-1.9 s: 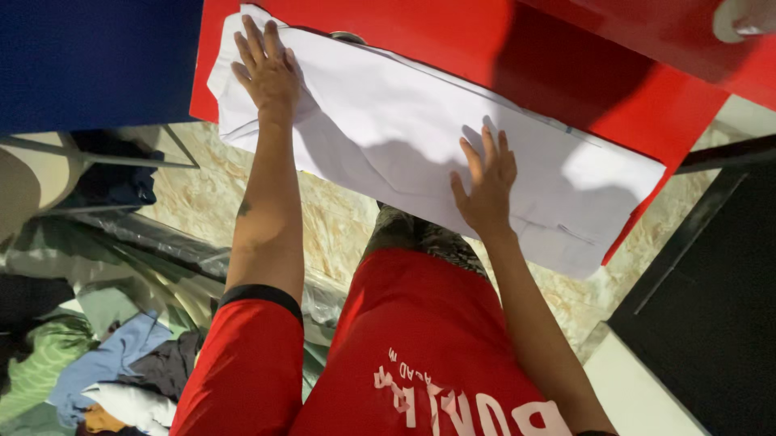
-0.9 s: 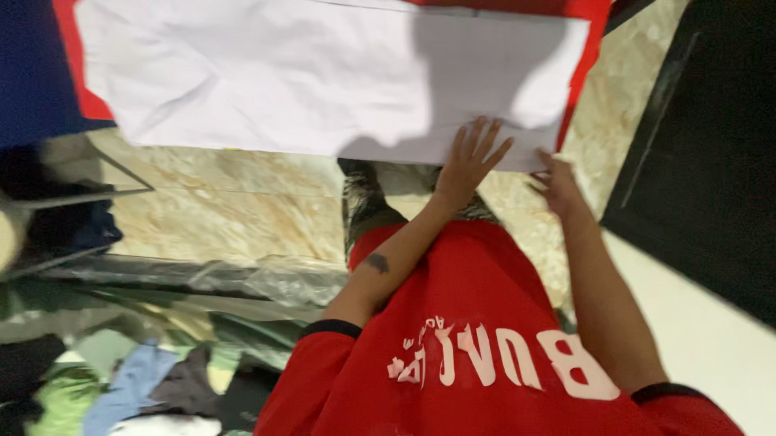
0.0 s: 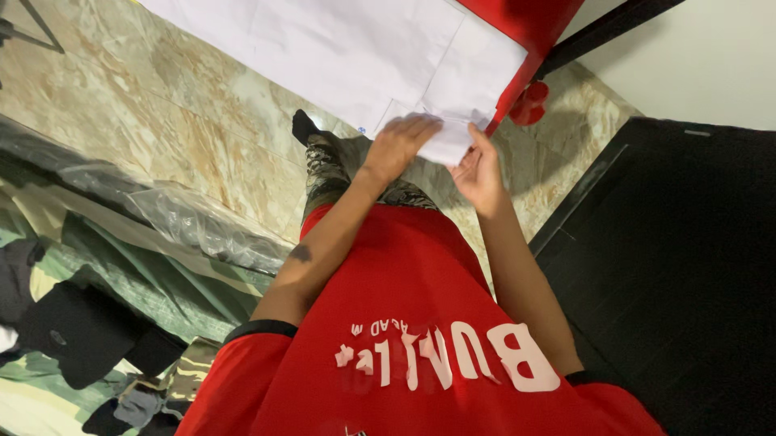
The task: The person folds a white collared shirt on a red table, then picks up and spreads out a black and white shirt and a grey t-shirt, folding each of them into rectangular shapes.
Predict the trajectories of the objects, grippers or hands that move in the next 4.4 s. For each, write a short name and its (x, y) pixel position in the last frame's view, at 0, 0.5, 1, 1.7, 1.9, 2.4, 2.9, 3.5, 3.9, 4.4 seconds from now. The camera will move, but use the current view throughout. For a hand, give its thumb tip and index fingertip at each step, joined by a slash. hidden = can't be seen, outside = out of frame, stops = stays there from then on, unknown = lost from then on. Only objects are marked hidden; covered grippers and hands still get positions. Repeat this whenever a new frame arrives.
white collared shirt: (352, 61) (344, 39) (338, 33) (346, 39) (347, 40) (342, 35) (336, 33) (335, 26) outside outside
left hand: (421, 139)/(440, 121) (431, 103)/(436, 87) (424, 117)/(447, 102) (439, 154)/(452, 138) (442, 153)/(455, 142) (442, 145)/(461, 123) (439, 134)/(464, 111) (438, 136)/(469, 106) (393, 114)/(399, 65) (263, 57)/(250, 54)
right hand: (475, 130)/(460, 127) (457, 125)/(428, 125) (468, 108)/(471, 96) (472, 96)/(483, 90) (478, 87)/(489, 80) (498, 85)/(489, 75) (509, 69)/(494, 64) (519, 65)/(515, 46) outside outside

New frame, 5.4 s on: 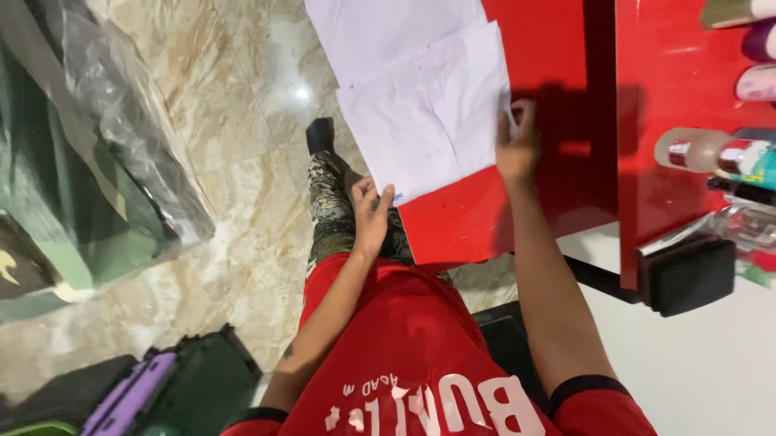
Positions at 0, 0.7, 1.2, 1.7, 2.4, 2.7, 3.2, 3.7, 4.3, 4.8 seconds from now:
white collared shirt: (416, 91) (427, 115) (468, 163) (462, 151) (458, 96) (450, 123) (454, 134) (439, 138) (439, 134) (304, 215)
left hand: (391, 188)/(391, 185) (380, 223)/(393, 195) (402, 244)/(402, 234) (398, 195)/(387, 149) (400, 115)/(387, 96) (383, 152)/(383, 135) (371, 150)/(375, 146) (372, 143)/(352, 138) (386, 170)/(395, 162) (232, 254)/(263, 254)
right hand: (501, 114)/(513, 106) (502, 197)/(494, 168) (522, 259)/(537, 243) (511, 200)/(515, 184) (506, 129)/(522, 126) (493, 176)/(502, 168) (511, 173)/(512, 160) (487, 169)/(510, 157) (398, 230)/(416, 162) (322, 217)/(314, 186)

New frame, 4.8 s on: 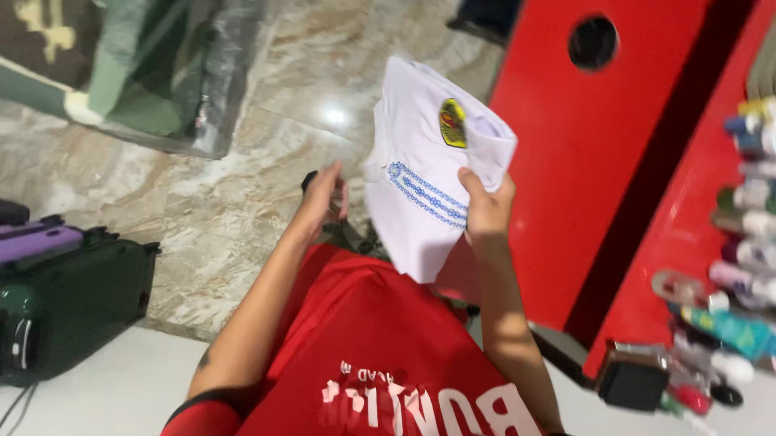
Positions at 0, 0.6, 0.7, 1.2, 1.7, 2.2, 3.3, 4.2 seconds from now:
white collared shirt: (436, 163) (202, 41) (162, 38) (50, 4) outside outside outside outside
left hand: (336, 160)/(345, 180) (80, 105)/(117, 93) (31, 95)/(62, 82) outside outside outside outside outside
right hand: (463, 169)/(469, 147) (163, 20)/(167, 10) (124, 8)/(126, 3) outside outside outside outside outside

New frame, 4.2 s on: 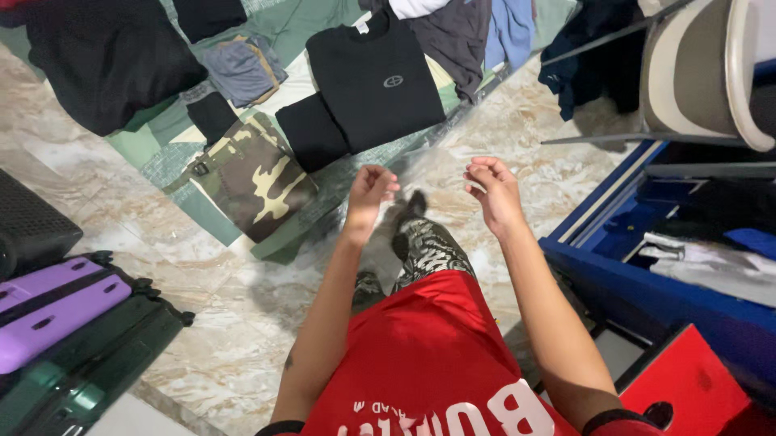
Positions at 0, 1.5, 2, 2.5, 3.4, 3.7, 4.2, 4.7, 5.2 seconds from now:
black and white long-sleeved shirt: (418, 7) (502, 12) (567, 75) (654, 138) outside outside outside outside outside
left hand: (386, 174)/(384, 173) (456, 11)/(447, 17) (535, 68)/(535, 91) (620, 192)/(641, 139) outside (680, 421)/outside outside outside (594, 392)/(600, 402)
right hand: (475, 169)/(475, 161) (597, 16)/(600, 34) (575, 41)/(570, 21) (690, 167)/(721, 154) outside outside outside outside outside

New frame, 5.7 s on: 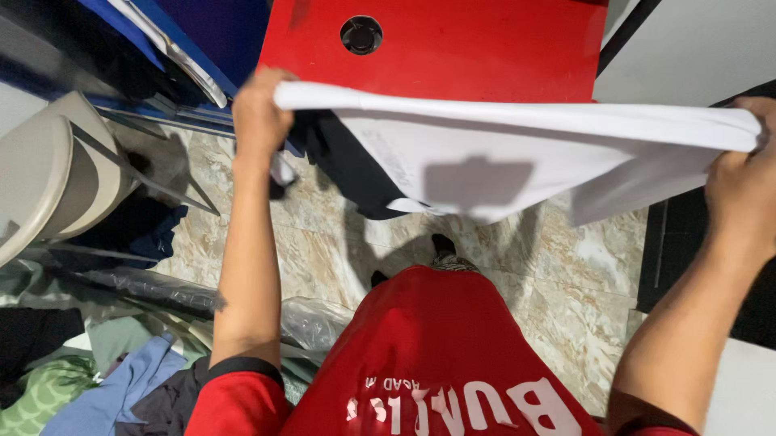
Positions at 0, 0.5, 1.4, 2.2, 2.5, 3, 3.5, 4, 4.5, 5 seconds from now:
black and white long-sleeved shirt: (485, 151) (456, 139) (433, 69) (431, 48) (419, 54) (428, 41) (428, 55) (435, 79) (440, 53) (439, 43)
left hand: (287, 96)/(294, 81) (231, 62)/(232, 46) (310, 5)/(316, 21) (352, 21)/(332, 13) (320, 32)/(304, 4) (331, 4)/outside (311, 57)/(294, 51) (297, 32)/(288, 31) (356, 9)/outside outside
right hand: (747, 138)/(748, 116) (694, 172)/(693, 167) (547, 64)/(541, 63) (487, 66)/(506, 38) (464, 87)/(486, 70) (489, 73)/(506, 52) (499, 56)/(529, 34) (504, 55)/(531, 32) (479, 61)/(506, 42) (491, 20)/(511, 12)

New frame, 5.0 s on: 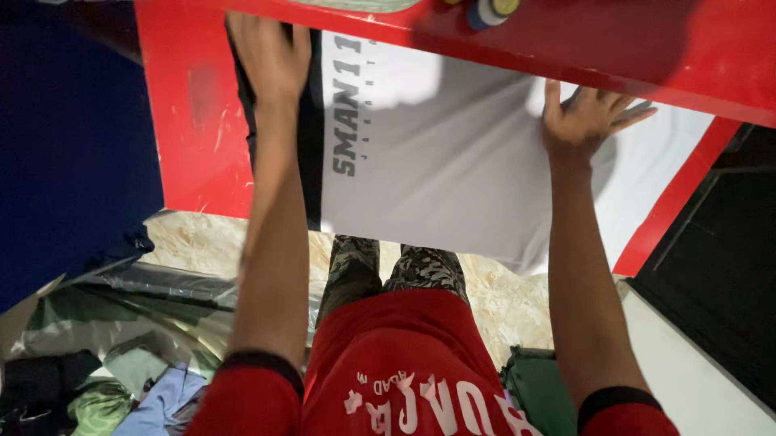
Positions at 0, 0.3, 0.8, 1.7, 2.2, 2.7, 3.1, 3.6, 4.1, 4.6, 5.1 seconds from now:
black and white long-sleeved shirt: (455, 145) (469, 141) (463, 141) (449, 182) (454, 226) (458, 156) (458, 130) (461, 129) (464, 169) (466, 171) (458, 144)
left hand: (288, 36)/(263, 8) (265, 153)/(235, 142) (226, 201)/(228, 209) (300, 231)/(289, 217) (266, 281)/(239, 265) (230, 167)/(230, 158) (239, 102)/(208, 79) (308, 225)/(277, 220) (324, 241)/(343, 232) (324, 227)/(361, 227) (307, 128)/(309, 122)
right hand: (552, 82)/(594, 57) (491, 176)/(508, 148) (481, 191)/(501, 167) (581, 256)/(581, 250) (606, 298)/(620, 295) (673, 231)/(671, 222) (672, 182)/(691, 173) (418, 272)/(414, 255) (389, 291)/(394, 263) (398, 244)/(386, 226) (501, 243)/(493, 215)

